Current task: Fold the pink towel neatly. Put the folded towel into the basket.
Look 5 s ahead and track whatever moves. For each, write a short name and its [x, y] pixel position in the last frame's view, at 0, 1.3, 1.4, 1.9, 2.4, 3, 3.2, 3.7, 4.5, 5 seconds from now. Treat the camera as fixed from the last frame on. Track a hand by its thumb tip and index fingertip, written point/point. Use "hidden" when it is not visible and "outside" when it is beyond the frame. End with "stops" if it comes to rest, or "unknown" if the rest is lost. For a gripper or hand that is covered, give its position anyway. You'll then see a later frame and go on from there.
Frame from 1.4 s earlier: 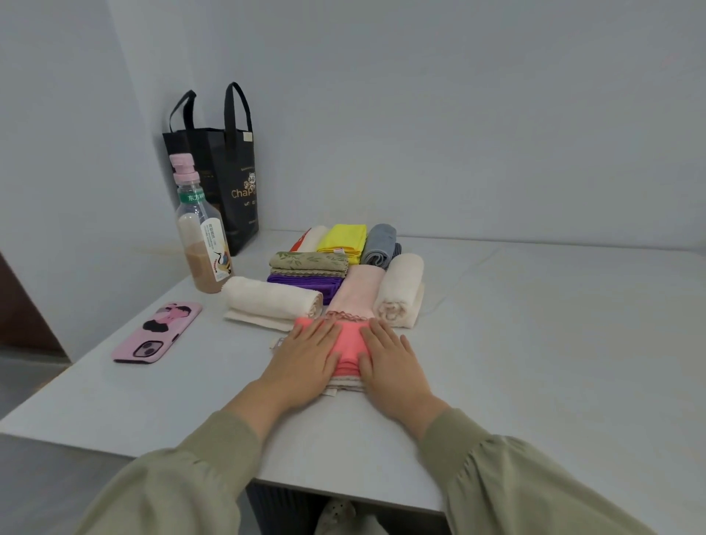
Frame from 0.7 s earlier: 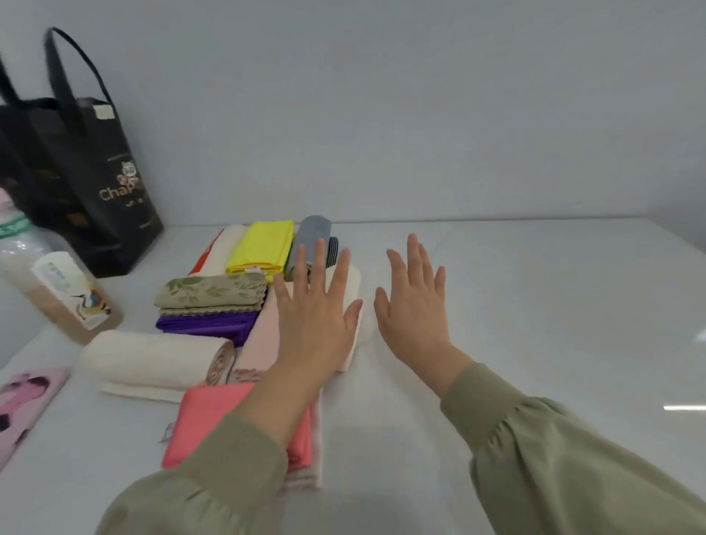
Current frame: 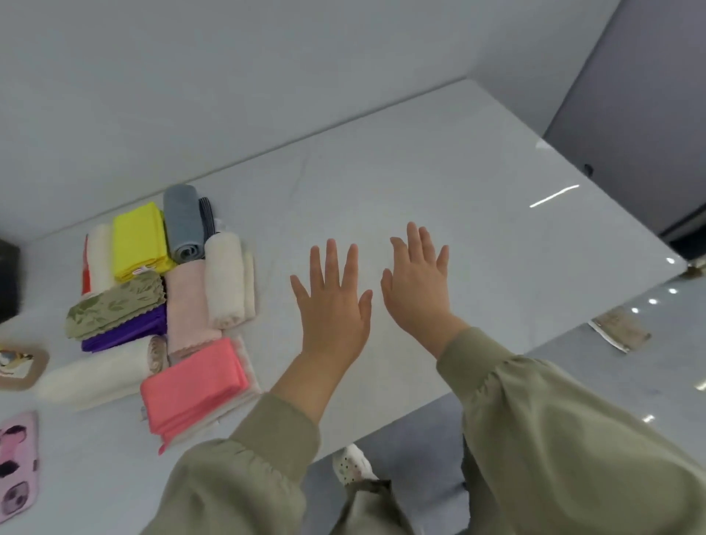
wicker basket: hidden outside outside outside outside outside outside outside [524, 192] [393, 211]
left hand: [368, 285]/[349, 242] outside outside outside outside outside outside outside [551, 239]/[502, 208] [360, 256]/[334, 226]
right hand: [389, 265]/[398, 233] outside outside outside outside outside outside outside [589, 113]/[576, 111] [455, 157]/[446, 150]

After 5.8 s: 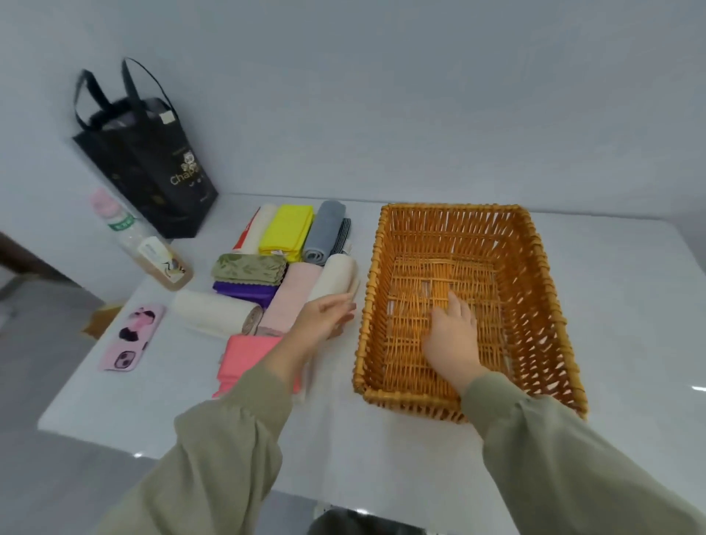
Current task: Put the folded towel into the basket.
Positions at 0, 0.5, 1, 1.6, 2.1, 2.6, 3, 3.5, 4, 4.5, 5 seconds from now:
wicker basket: [458, 311] [458, 311] [458, 311] [458, 311] [441, 326] [432, 350] [439, 329] stops
coral pink towel stacked on a beige cloth: [252, 363] [252, 363] [266, 375] [305, 294] [420, 253] [415, 290] [397, 296] stops
left hand: [349, 306]/[353, 299] [249, 362]/[261, 353] [243, 391]/[252, 370] [300, 300]/[305, 289] [377, 247]/[361, 238] [379, 294]/[380, 279] [369, 307]/[374, 269] [369, 301]/[370, 266] [345, 291]/[352, 280] [235, 257]/[250, 255] [245, 275]/[244, 276]
right hand: [434, 333]/[431, 308] [289, 351]/[289, 329] [281, 367]/[302, 364] [348, 236]/[326, 255] [428, 252]/[440, 243] [422, 291]/[428, 280] [404, 294]/[414, 289] [383, 296]/[393, 273] [393, 267]/[399, 256] [316, 260]/[317, 239] [273, 276]/[273, 268]

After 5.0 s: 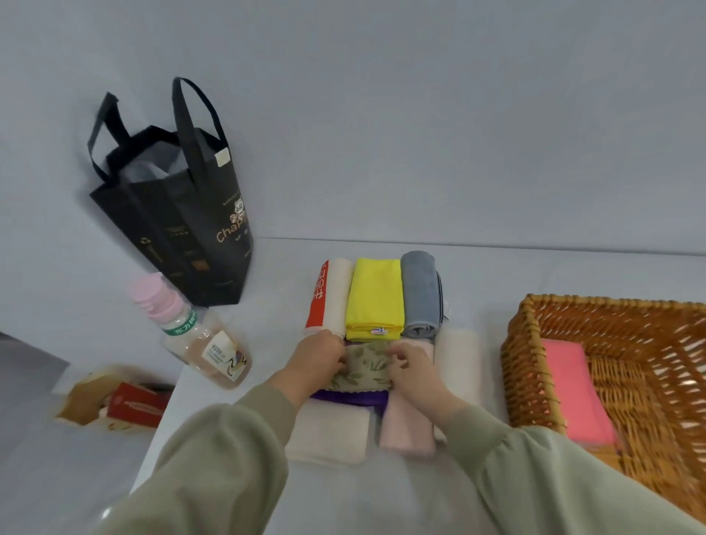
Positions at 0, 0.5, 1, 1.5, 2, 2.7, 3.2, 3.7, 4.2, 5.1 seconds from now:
green leaf-print cloth stacked on a purple cloth: [355, 373] [353, 382] [358, 390] [351, 387] [509, 329] outside [657, 388] [653, 386] [662, 388] [643, 377]
left hand: [343, 362]/[337, 361] [344, 382]/[348, 348] [344, 398]/[357, 362] [363, 390]/[361, 358] [515, 332]/[520, 308] [642, 367]/[605, 332] [569, 425]/[577, 363] [577, 431]/[570, 359] [574, 413]/[560, 350] [360, 327]/[367, 302]
right hand: [391, 367]/[381, 353] [382, 423]/[376, 406] [390, 429]/[376, 416] [398, 403]/[380, 384] [573, 319]/[516, 327] outside [675, 401]/[663, 389] [625, 373]/[624, 340] [631, 371]/[627, 341] [391, 313]/[392, 331]

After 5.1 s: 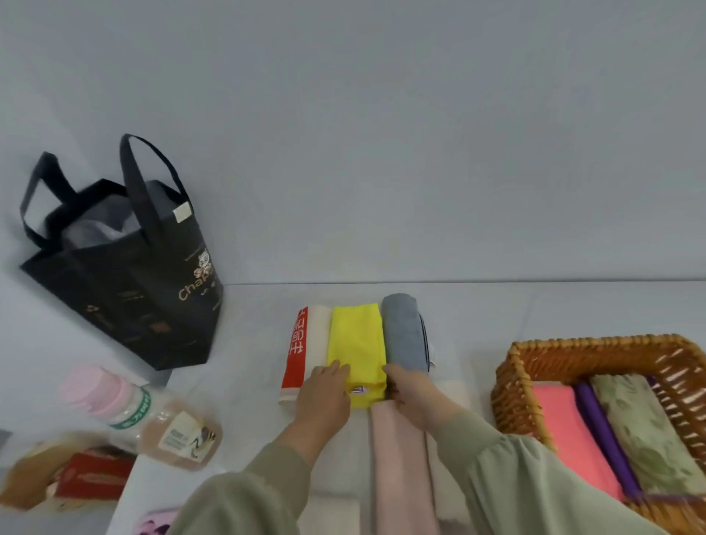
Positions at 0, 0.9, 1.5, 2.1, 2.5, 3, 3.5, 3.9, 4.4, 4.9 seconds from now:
folded yellow towel: [356, 345] [346, 340] [441, 342] [679, 436] outside [658, 418] [562, 440] [626, 492] [626, 492] hidden
folded yellow towel bundle: [363, 398] [362, 372] [406, 375] [593, 431] [680, 425] [518, 362] [541, 371] [632, 391] [599, 409] [566, 427]
left hand: [342, 384]/[347, 355] [331, 381]/[338, 360] [385, 329]/[409, 329] [646, 433]/[611, 391] [683, 412]/[646, 385] [507, 359]/[494, 346] [528, 365]/[520, 354] [632, 392]/[598, 362] [581, 405]/[561, 337] [569, 441]/[553, 391]
right hand: [374, 368]/[376, 385] [348, 355]/[363, 366] [465, 389]/[428, 365] [653, 427]/[599, 413] outside/[686, 430] [647, 422]/[625, 399] [559, 437]/[555, 405] [682, 365]/[604, 390] [597, 410]/[584, 391] [593, 427]/[562, 386]

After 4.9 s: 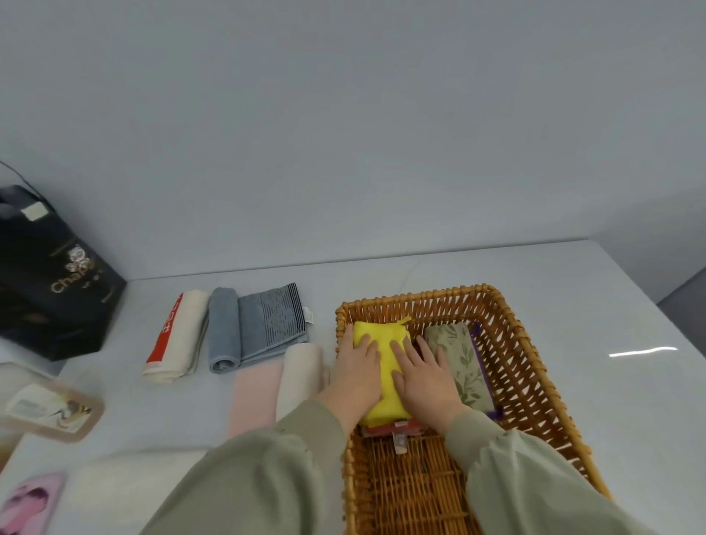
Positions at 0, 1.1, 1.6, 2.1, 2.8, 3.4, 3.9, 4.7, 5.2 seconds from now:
rolled blue-gray towel: [248, 327] [245, 325] [245, 312] [246, 282] [466, 412] [447, 507] [402, 518] outside outside
left hand: [385, 381]/[383, 341] [218, 335]/[215, 334] [249, 313]/[240, 317] [241, 267]/[253, 269] [439, 342]/[431, 330] [431, 412]/[418, 373] [359, 407]/[358, 391] stops
right hand: [394, 365]/[393, 337] [288, 319]/[295, 327] [274, 315]/[265, 312] [275, 300]/[261, 278] [471, 431]/[445, 396] [437, 470]/[425, 457] [408, 504]/[409, 493] outside/[375, 460] [385, 514]/[379, 451]

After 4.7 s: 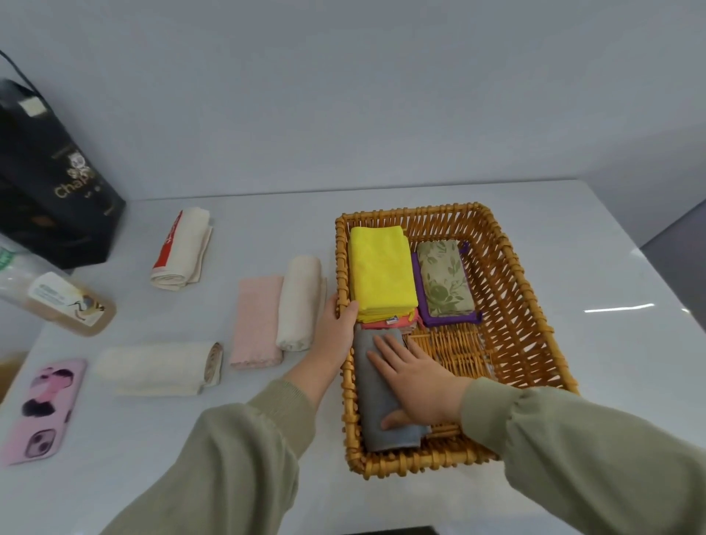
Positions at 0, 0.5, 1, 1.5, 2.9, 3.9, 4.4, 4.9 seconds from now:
rolled blue-gray towel: [388, 389] [400, 407] stops
pale pink towel: [257, 321] [257, 321] [257, 321] [264, 321] [314, 252] [392, 298] [383, 295] [438, 239]
rolled cream towel: [300, 303] [300, 303] [300, 303] [301, 303] [364, 233] [446, 293] [426, 318] [433, 326]
left hand: [355, 299]/[354, 287] [356, 298]/[357, 282] [233, 320]/[245, 306] [264, 311]/[240, 309] [316, 239]/[315, 224] [408, 279]/[393, 258] [420, 289]/[410, 259] [459, 296]/[399, 217]
right hand: [376, 421]/[369, 345] [376, 383]/[372, 340] [355, 299]/[335, 285] [294, 317]/[320, 312] [340, 225]/[360, 233] [457, 295]/[422, 286] [428, 326]/[428, 283] [433, 331]/[427, 298]

